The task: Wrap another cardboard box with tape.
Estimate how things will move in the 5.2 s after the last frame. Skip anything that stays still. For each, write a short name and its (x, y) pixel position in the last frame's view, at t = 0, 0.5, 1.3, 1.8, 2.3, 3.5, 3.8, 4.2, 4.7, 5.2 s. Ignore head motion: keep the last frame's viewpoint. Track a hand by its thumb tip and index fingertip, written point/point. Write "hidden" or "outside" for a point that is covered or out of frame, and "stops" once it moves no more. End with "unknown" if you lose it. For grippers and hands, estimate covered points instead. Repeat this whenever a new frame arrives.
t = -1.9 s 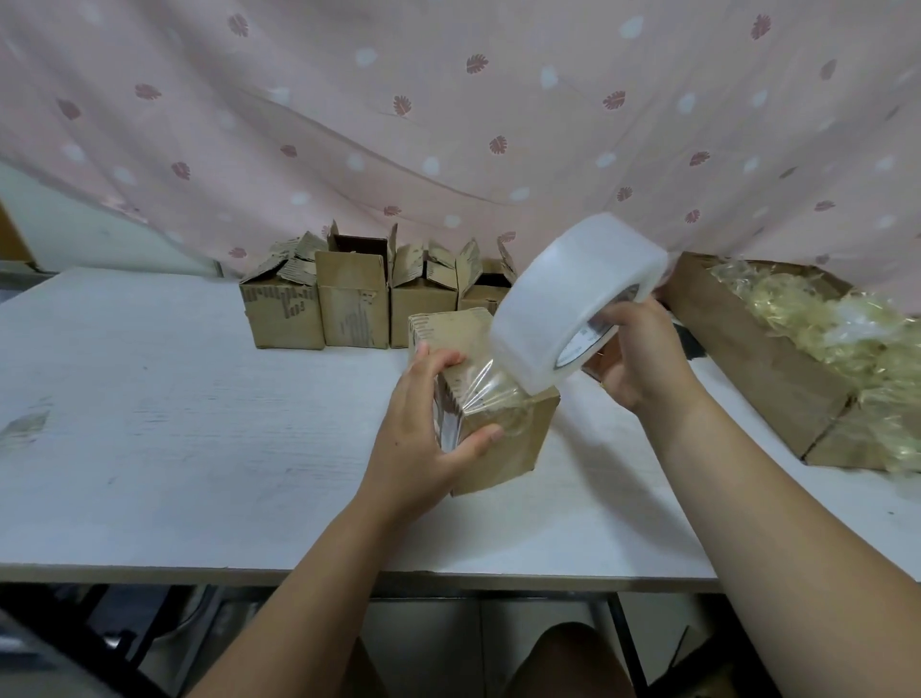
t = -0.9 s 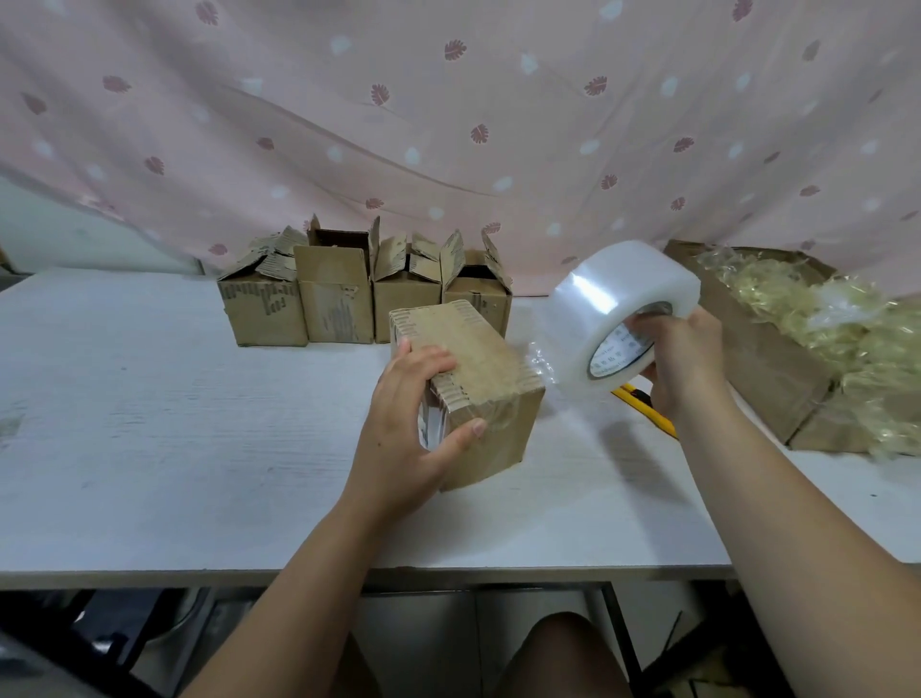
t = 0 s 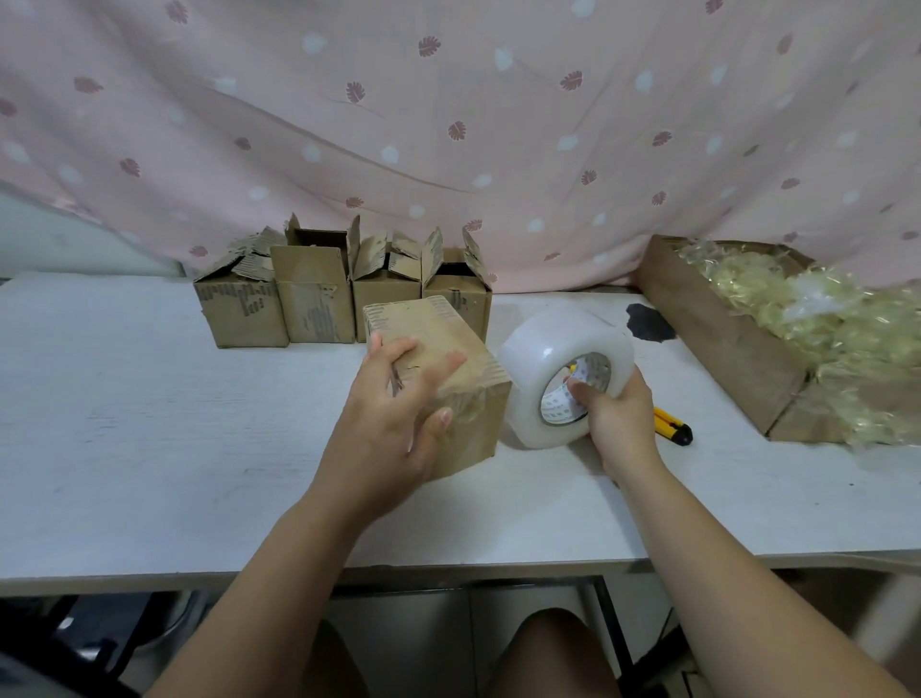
small closed cardboard box: (439, 383) (433, 374) (420, 397) (401, 416) (402, 413) (399, 391) (398, 381) (440, 382) (442, 415) (443, 415)
roll of clear packing tape: (566, 379) (558, 381) (483, 283) (417, 323) (434, 321) (535, 383) (532, 382) (545, 292) (444, 312) (464, 313)
left hand: (449, 404)/(456, 356) (467, 384)/(453, 363) (361, 372)/(358, 334) (409, 424)/(384, 370) (406, 423)/(377, 368) (406, 408)/(380, 357) (442, 406)/(426, 387) (439, 366)/(440, 336) (458, 401)/(409, 343) (454, 402)/(430, 327)
right hand: (569, 380)/(581, 356) (569, 382)/(584, 364) (503, 320)/(537, 287) (424, 343)/(429, 344) (448, 329)/(456, 328) (546, 380)/(558, 369) (552, 374)/(561, 368) (565, 257)/(583, 249) (448, 312)/(479, 264) (472, 349)/(479, 313)

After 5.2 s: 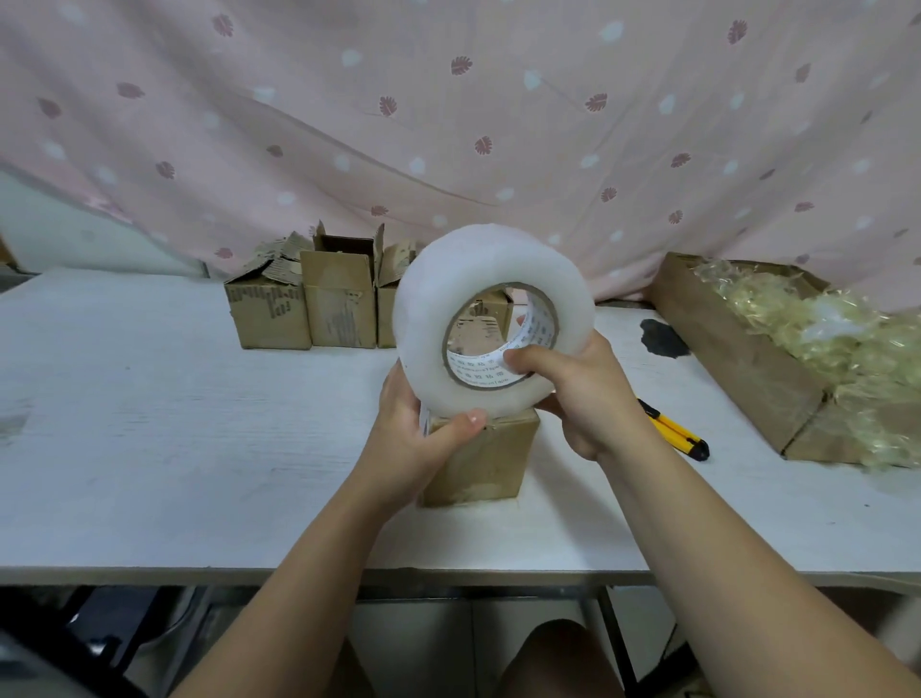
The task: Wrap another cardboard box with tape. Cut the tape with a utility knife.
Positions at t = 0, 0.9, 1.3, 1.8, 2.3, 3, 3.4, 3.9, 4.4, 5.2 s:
small closed cardboard box: (475, 422) (470, 408) (469, 410) (455, 379) (445, 376) (433, 373) (434, 373) (422, 372) stops
roll of clear packing tape: (492, 322) (597, 360) (608, 407) (603, 407) (588, 410) (580, 413) (645, 415) (624, 413) stops
yellow utility knife: (653, 419) (653, 419) (653, 419) (653, 419) (653, 419) (653, 419) (653, 419) (653, 419) (657, 410) (673, 341)
left hand: (487, 409)/(464, 335) (481, 413)/(453, 384) (477, 411)/(453, 384) (509, 405)/(521, 382) (520, 400)/(499, 387) (476, 390)/(481, 358) (462, 382)/(484, 352) (489, 371)/(474, 356) (517, 380)/(469, 332) (520, 383)/(464, 330)
right hand: (501, 358)/(509, 323) (606, 374)/(612, 339) (617, 418)/(622, 379) (605, 412)/(631, 385) (592, 420)/(631, 383) (596, 433)/(621, 408) (668, 415)/(683, 346) (755, 356)/(715, 367) (663, 435)/(666, 437) (608, 389)/(614, 330)

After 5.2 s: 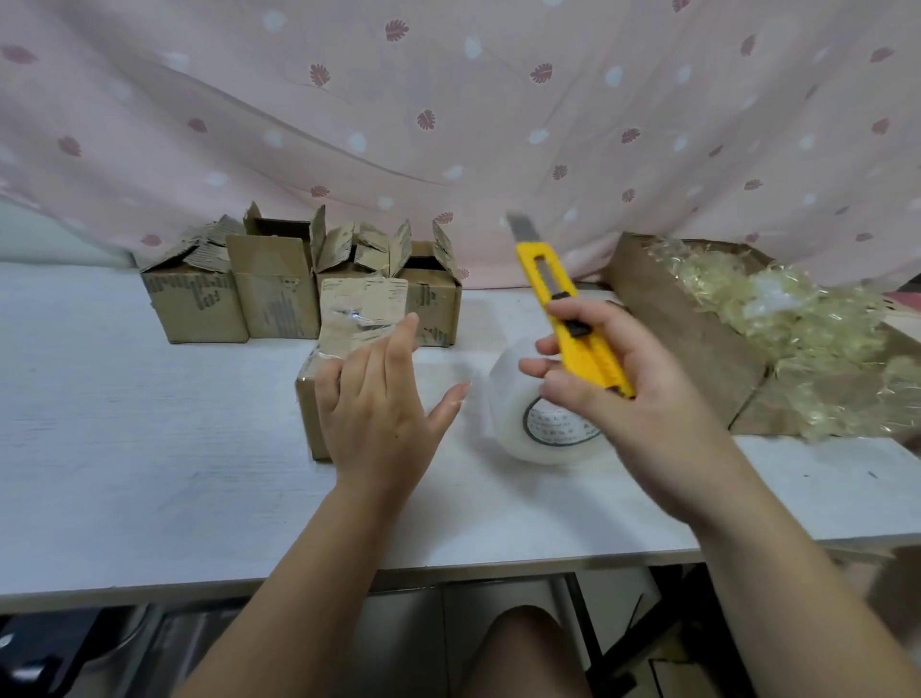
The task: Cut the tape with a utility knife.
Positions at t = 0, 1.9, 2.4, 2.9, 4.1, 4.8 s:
small closed cardboard box: (355, 361) hidden (355, 363) (354, 363) (365, 362) (378, 361)
roll of clear packing tape: (558, 399) (558, 399) (558, 399) (558, 399) (558, 399) (571, 382)
yellow utility knife: (570, 317) hidden hidden (686, 379) (619, 438) (619, 438)

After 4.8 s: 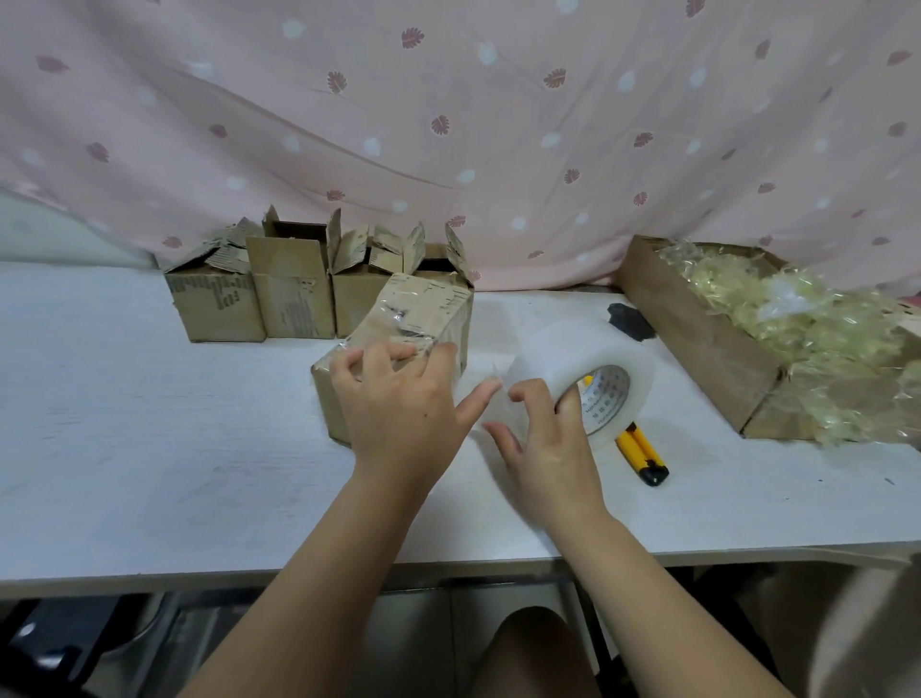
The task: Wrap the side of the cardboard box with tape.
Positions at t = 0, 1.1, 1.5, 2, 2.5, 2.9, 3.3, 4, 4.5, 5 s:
small closed cardboard box: (393, 360) (361, 386) (356, 398) (353, 398) (355, 399) (353, 400) (342, 399) (334, 406) (341, 402) (353, 408)
left hand: (488, 366)/(436, 361) (264, 366)/(275, 347) (342, 394)/(341, 360) (400, 445)/(376, 397) (398, 467)/(373, 391) (389, 498)/(367, 388) (397, 492)/(362, 388) (360, 388)/(371, 386) (393, 415)/(371, 389) (364, 378)/(394, 375)
right hand: (485, 421)/(509, 392) (489, 406)/(513, 388) stops

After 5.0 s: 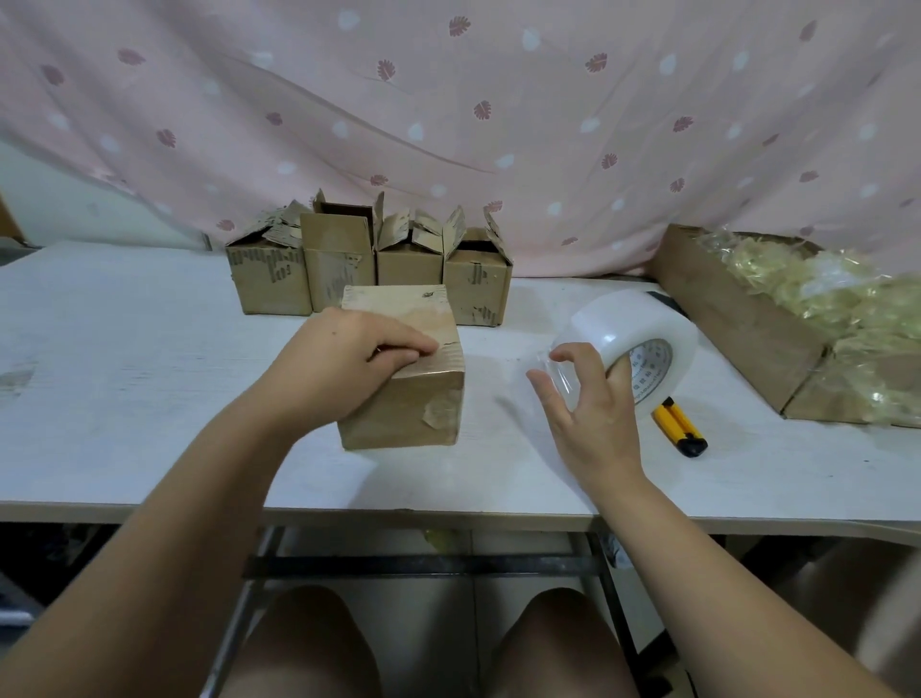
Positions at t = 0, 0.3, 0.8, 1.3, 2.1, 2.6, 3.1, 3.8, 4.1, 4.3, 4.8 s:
small closed cardboard box: (403, 364) (404, 363) (408, 366) (407, 365) (425, 375) (460, 391) (471, 386) (432, 380) (423, 388) (415, 387) (415, 387)
roll of clear packing tape: (627, 354) (627, 353) (628, 353) (630, 354) (631, 355) (630, 356) (629, 357) (640, 359) (638, 359) (685, 363) (681, 360)
left hand: (414, 336)/(442, 334) (419, 368)/(446, 343) (423, 387)/(452, 344) (387, 391)/(403, 352) (372, 384)/(409, 357) (430, 411)/(443, 370) (445, 415)/(471, 362) (374, 407)/(408, 355) (370, 390)/(401, 358) (498, 400)/(502, 388) (532, 364)/(532, 355)
right hand: (533, 368)/(550, 354) (531, 367)/(548, 354) (532, 364)/(551, 352) (542, 364)/(550, 354) (550, 365)/(552, 354) (545, 367)/(550, 358) (548, 365)/(549, 357) (584, 353)/(571, 353) (568, 356)/(569, 354) (576, 364)/(603, 351) (536, 376)/(565, 363)

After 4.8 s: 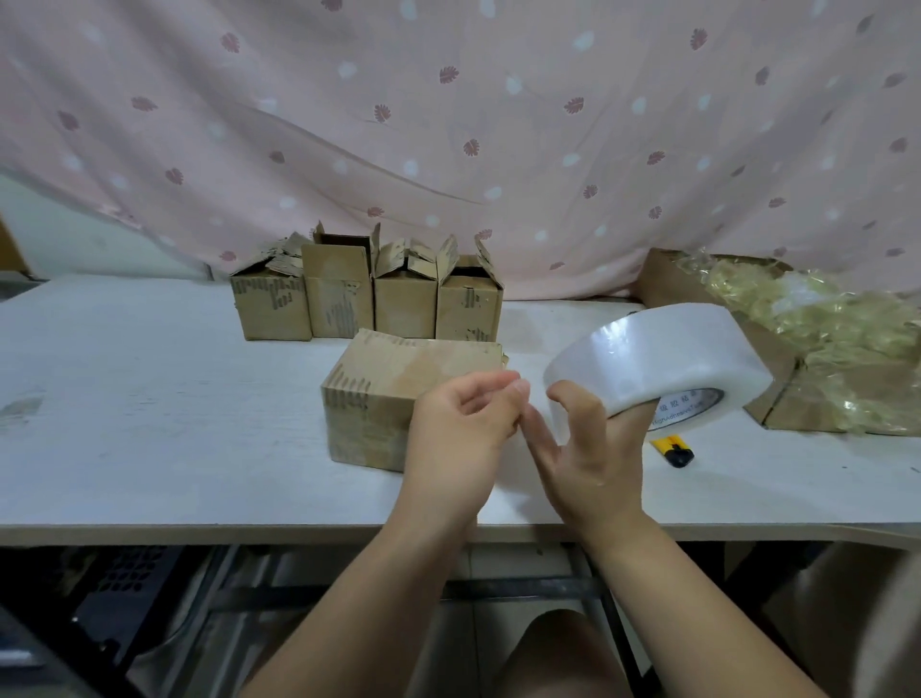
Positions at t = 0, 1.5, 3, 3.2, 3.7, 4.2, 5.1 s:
small closed cardboard box: (412, 400) (412, 400) (412, 400) (412, 400) (412, 400) (412, 400) (361, 384)
roll of clear packing tape: (658, 371) (623, 400) (631, 382) (649, 358) (583, 269) (513, 280) (573, 286)
left hand: (523, 380)/(523, 371) (453, 351)/(435, 283) (460, 314)/(444, 250) (466, 299)/(466, 259) (459, 365)/(442, 355) (425, 377)/(387, 368) (454, 329)/(466, 271)
right hand: (527, 391)/(553, 378) (542, 461)/(508, 362) (525, 421)/(535, 306) (554, 411)/(548, 299) (567, 369)/(522, 283) (509, 356)/(472, 279) (519, 331)/(546, 248)

